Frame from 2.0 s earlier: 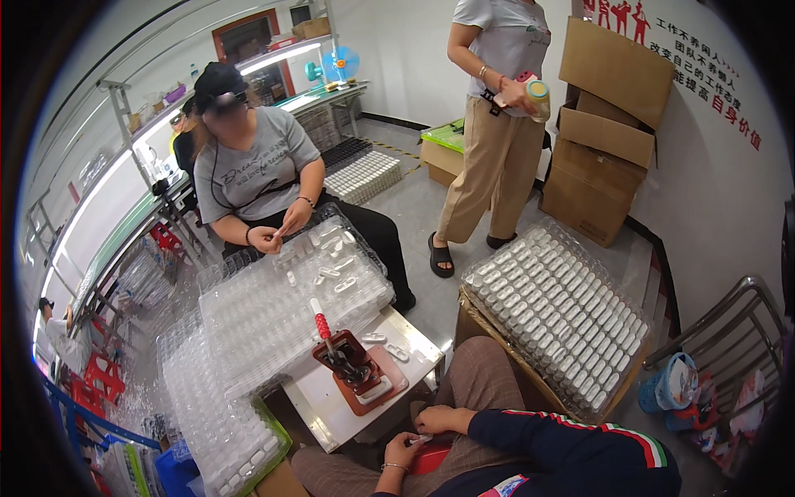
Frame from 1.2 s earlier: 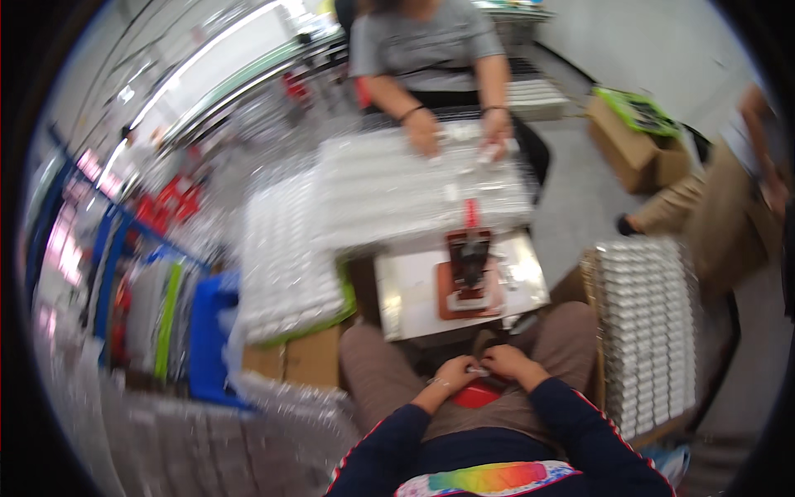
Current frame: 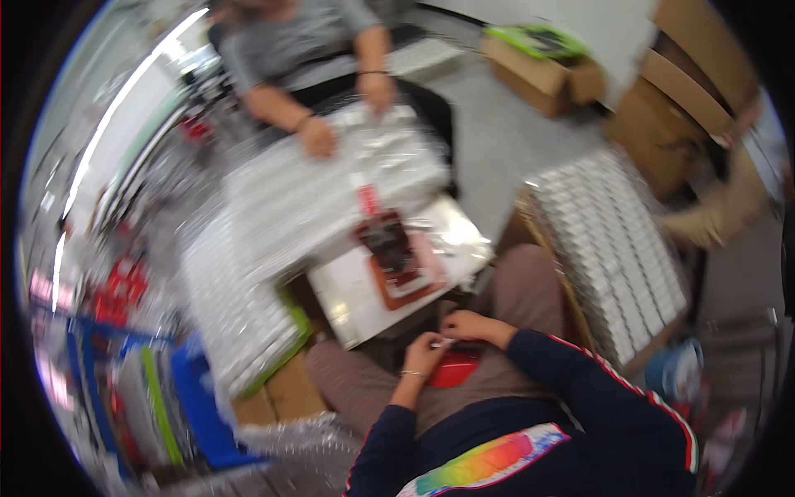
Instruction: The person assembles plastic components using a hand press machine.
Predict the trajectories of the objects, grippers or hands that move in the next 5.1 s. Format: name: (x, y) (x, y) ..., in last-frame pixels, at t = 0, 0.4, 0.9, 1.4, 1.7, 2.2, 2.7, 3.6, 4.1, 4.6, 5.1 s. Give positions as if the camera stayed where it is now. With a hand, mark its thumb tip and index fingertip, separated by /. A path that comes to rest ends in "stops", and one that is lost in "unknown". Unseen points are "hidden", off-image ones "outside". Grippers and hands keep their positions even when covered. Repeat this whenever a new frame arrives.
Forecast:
white oval plastic part: (440, 343) (440, 331) (496, 261) (604, 181) (609, 172) (605, 173) hidden hidden hidden hidden hidden
white oval plastic part: (437, 242) (437, 242) (437, 242) (437, 242) (437, 242) (437, 242) (437, 242) (427, 275) (421, 285) (424, 279) (419, 279)
left hand: (448, 344)/(442, 341) (441, 341)/(431, 331) (438, 348)/(433, 338) (431, 355)/(428, 350) (428, 360)/(425, 355) (434, 358)/(430, 353) (442, 349)/(438, 342) (436, 345)/(434, 338) (447, 345)/(442, 338) (451, 335)/(448, 328) (430, 320)/(426, 310)
right hand: (442, 335)/(445, 334) (441, 337)/(438, 326) (504, 261)/(501, 260) (608, 187)/(606, 190) (610, 175)/(613, 178) (600, 173)/(601, 169) (455, 228)/(453, 218) (439, 283)/(434, 268) (431, 289)/(429, 274) (430, 282)/(430, 266) (337, 149)/(333, 169)

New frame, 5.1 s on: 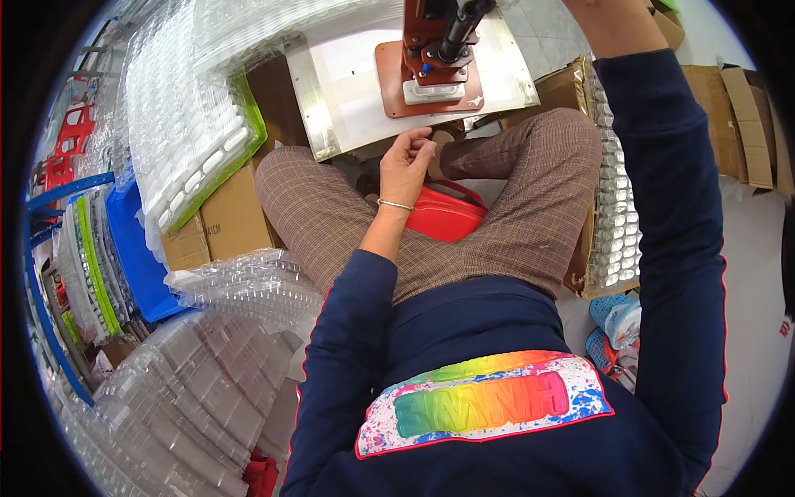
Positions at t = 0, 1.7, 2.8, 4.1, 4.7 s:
white oval plastic part: (434, 91) (433, 91) (664, 104) hidden hidden
white oval plastic part: (466, 30) (466, 30) (466, 30) (464, 34) (469, 93)
left hand: (433, 146)/(429, 133) (421, 128)/(397, 96) (377, 138)/(354, 119) (410, 142)/(389, 115) (421, 134)/(401, 103)

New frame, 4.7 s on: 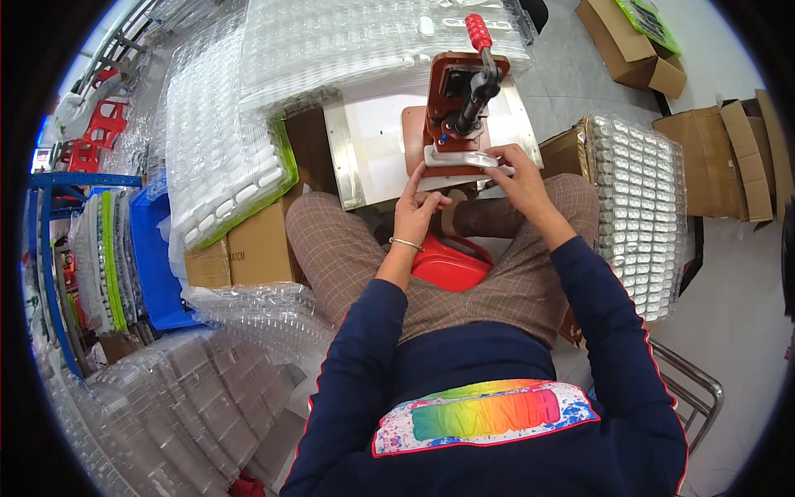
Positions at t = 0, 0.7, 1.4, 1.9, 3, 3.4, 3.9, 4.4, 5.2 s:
white oval plastic part: (482, 159) (455, 155) (460, 157) hidden (450, 157) (454, 154) (622, 165) (666, 210) (675, 206)
red-handled press lever: (478, 32) (478, 32) (505, 25) (483, 150) (479, 34) stops
left hand: (439, 194)/(423, 164) (438, 196)/(424, 167) (448, 191)/(434, 153) (444, 187)/(425, 154) (439, 188)/(421, 159) (438, 193)/(420, 160) (417, 195)/(400, 163) (412, 208)/(388, 172) (412, 213)/(389, 177)
right hand: (490, 168)/(491, 151) (467, 160)/(473, 142) outside (446, 169)/(428, 150) (475, 162)/(477, 150) (475, 164)/(480, 152) (624, 176)/(620, 174) (664, 214)/(663, 214) (666, 208)/(667, 212)

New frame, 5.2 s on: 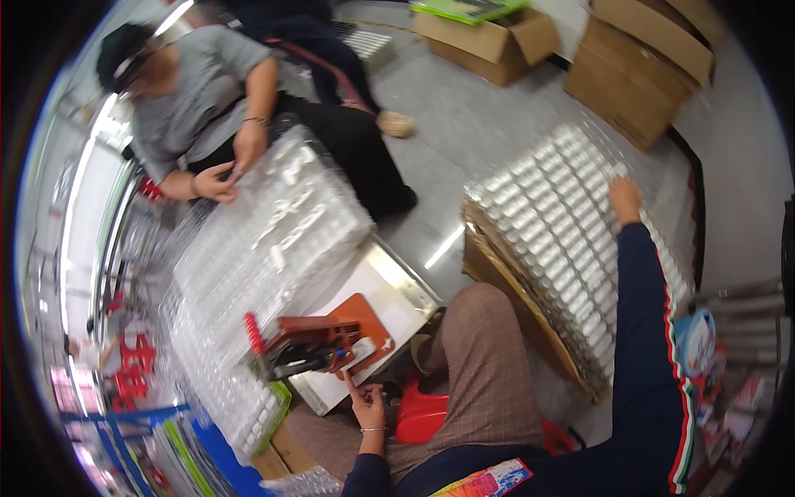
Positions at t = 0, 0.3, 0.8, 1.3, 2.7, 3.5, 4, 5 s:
white oval plastic part: (619, 171) (592, 173) hidden hidden hidden hidden hidden hidden
white oval plastic part: (307, 221) (307, 221) (307, 221) (317, 210) (350, 358) (350, 358) (350, 358) (353, 349)
red-handled press lever: (253, 333) (253, 333) (253, 333) (253, 333) (253, 333) (337, 382) (271, 340) (252, 336)
left hand: (372, 389)/(339, 374) (374, 394)/(342, 379) (382, 383)/(348, 364) (388, 382)/(359, 363) (384, 377)/(353, 356) (380, 377)/(352, 357) (382, 377)/(351, 358) (375, 381)/(345, 364)
right hand: (611, 183)/(615, 184) (592, 179)/(596, 173) (403, 246)/(395, 239) (327, 210)/(322, 198) (346, 294)/(343, 288) (314, 414)/(293, 414) (214, 355)/(222, 351) (366, 356)/(365, 346)

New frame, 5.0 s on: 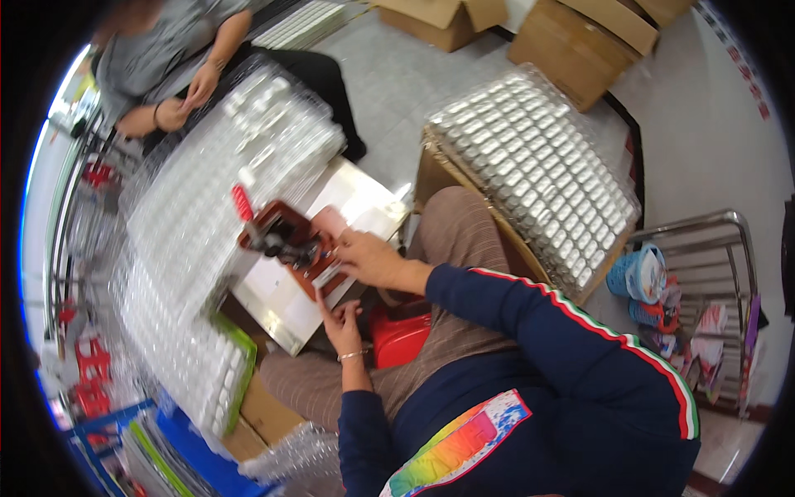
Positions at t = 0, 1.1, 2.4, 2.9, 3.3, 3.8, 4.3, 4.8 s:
white oval plastic part: (333, 255) (569, 123) hidden hidden hidden hidden hidden hidden
white oval plastic part: (261, 158) (261, 158) (261, 158) (261, 158) (262, 153) (309, 138) (348, 207) (350, 244)
white oval plastic part: (247, 178) (247, 178) (247, 178) (247, 178) (247, 178) (234, 205) (223, 234) (306, 293)
left hand: (351, 303)/(318, 288) (345, 315)/(307, 306) (352, 317)/(317, 304) (323, 314)/(308, 301) (243, 194)/(232, 184) (266, 163)/(251, 170) (217, 236)/(219, 226) (314, 295)/(303, 287)
right hand: (345, 267)/(344, 256) (566, 127)/(567, 127) (557, 104)/(559, 101) (301, 143)/(293, 133) (275, 157)/(275, 145) (322, 145)/(321, 135) (361, 212)/(356, 199) (358, 248)/(350, 232)

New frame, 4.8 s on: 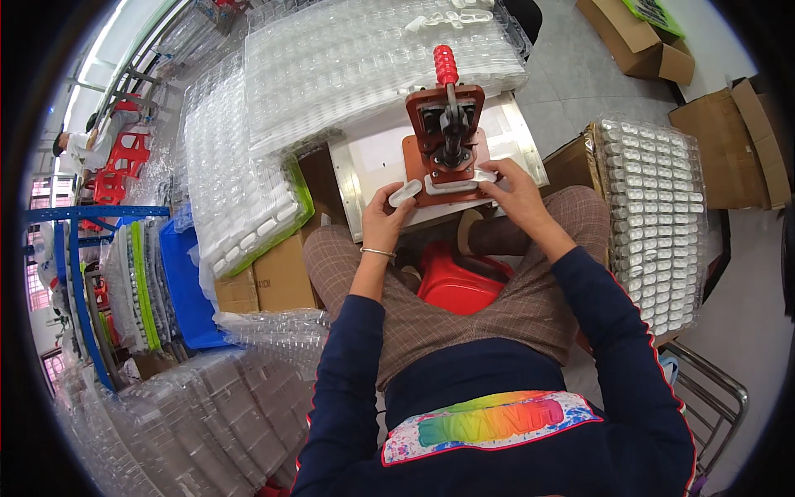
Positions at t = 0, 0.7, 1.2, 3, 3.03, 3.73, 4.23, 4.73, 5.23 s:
white oval plastic part: (482, 175) (450, 182) hidden (641, 177) (649, 179) (700, 222) (694, 215) hidden hidden
white oval plastic part: (405, 193) (395, 187) hidden hidden hidden (393, 202) (392, 203) (422, 193) (452, 183)
red-handled press lever: (445, 65) (445, 65) (457, 193) (453, 66) stops
left hand: (411, 199)/(403, 186) (393, 182)/(381, 161) (404, 67)/(452, 75) (433, 191)/(423, 177) (428, 193)/(417, 179) (409, 200)/(399, 184) (404, 206)/(396, 189) (435, 207)/(419, 180) (439, 203)/(427, 172)
right hand: (483, 183)/(484, 165) (490, 81)/(476, 76) (421, 204)/(406, 194) (642, 189)/(643, 187) (648, 193)/(648, 191) (694, 223)/(694, 229) (681, 215)/(688, 212) (652, 140)/(653, 130) (419, 35)/(408, 50)

